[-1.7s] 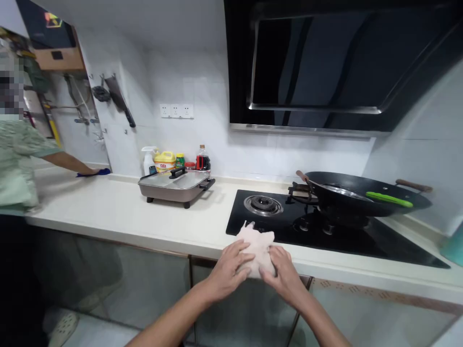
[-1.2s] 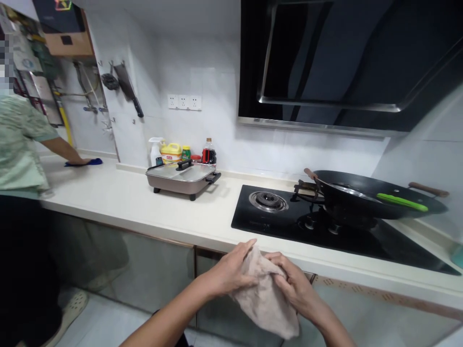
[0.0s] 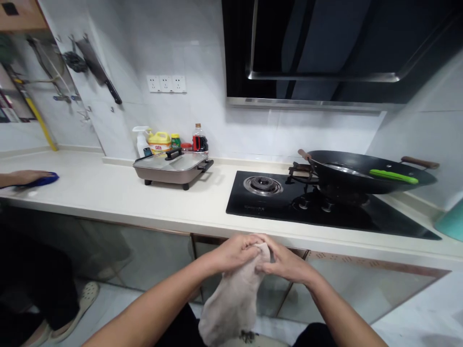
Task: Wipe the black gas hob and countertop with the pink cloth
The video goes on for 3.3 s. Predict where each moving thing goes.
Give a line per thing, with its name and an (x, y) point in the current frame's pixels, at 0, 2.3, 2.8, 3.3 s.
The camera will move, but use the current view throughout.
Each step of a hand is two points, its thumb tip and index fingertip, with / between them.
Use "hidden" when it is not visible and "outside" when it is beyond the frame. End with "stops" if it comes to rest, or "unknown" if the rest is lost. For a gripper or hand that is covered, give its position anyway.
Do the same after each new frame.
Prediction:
pink cloth: (233, 299) (260, 186) (260, 171) (243, 207)
left hand: (261, 252)/(266, 259) (202, 142)/(206, 143) (200, 142)/(204, 137) (208, 184)/(206, 181)
right hand: (260, 267)/(249, 242) (322, 135)/(319, 140) (312, 153)/(311, 155) (279, 189)/(284, 195)

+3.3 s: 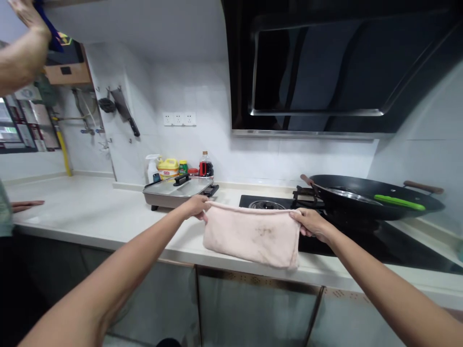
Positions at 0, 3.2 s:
right hand: (286, 216)/(292, 221) (314, 239)/(311, 247)

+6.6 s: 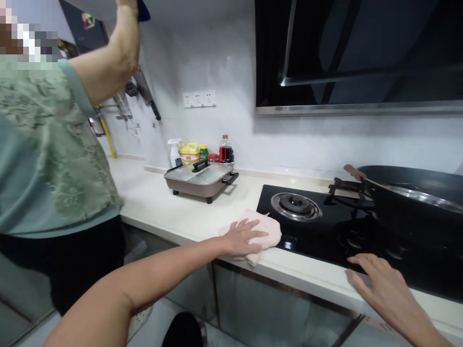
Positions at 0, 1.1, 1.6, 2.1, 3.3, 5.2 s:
pink cloth: (257, 234) hidden (242, 198) (211, 221) (283, 268) (318, 280)

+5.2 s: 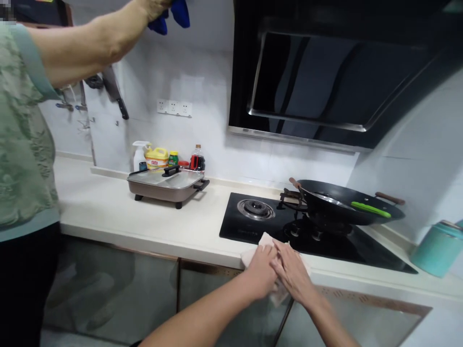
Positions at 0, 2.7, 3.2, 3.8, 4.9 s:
pink cloth: (273, 264) (276, 218) (290, 242) (345, 240) (309, 222)
left hand: (283, 282)/(287, 260) (212, 229)/(210, 230) stops
right hand: (273, 262)/(271, 243) (266, 220)/(273, 216) (286, 244)/(289, 242) (335, 234)/(342, 234) (310, 220)/(310, 221)

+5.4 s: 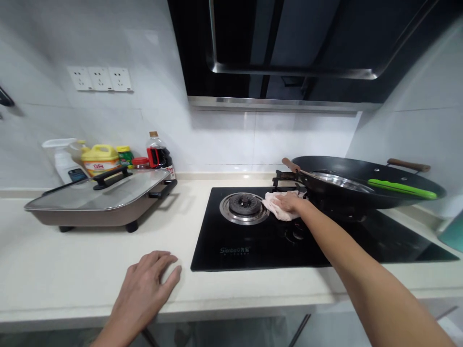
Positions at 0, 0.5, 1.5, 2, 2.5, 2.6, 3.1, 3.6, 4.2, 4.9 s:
pink cloth: (289, 219) (264, 225) (374, 235) (392, 243) (423, 248) (410, 250) (318, 267) (239, 297) (346, 282) (436, 281)

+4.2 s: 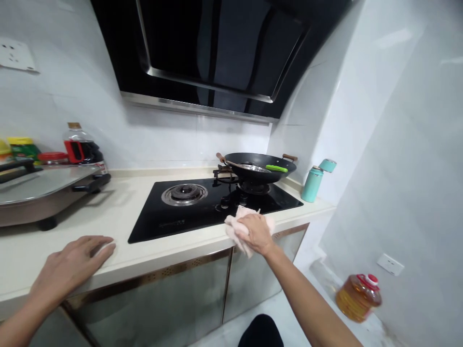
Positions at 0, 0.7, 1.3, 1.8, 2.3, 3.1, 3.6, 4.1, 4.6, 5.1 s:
pink cloth: (247, 228) (292, 219) (221, 242) (181, 250) (199, 220) (214, 197) (213, 199) (167, 227) (235, 225) (235, 219)
right hand: (235, 233)/(236, 223) (285, 210)/(288, 211) (193, 250)/(206, 231) (161, 266)/(157, 248) (199, 201)/(204, 188) (204, 198)/(207, 193) (202, 202)/(207, 198) (177, 236)/(167, 227) (240, 228)/(233, 217) (234, 217)/(232, 210)

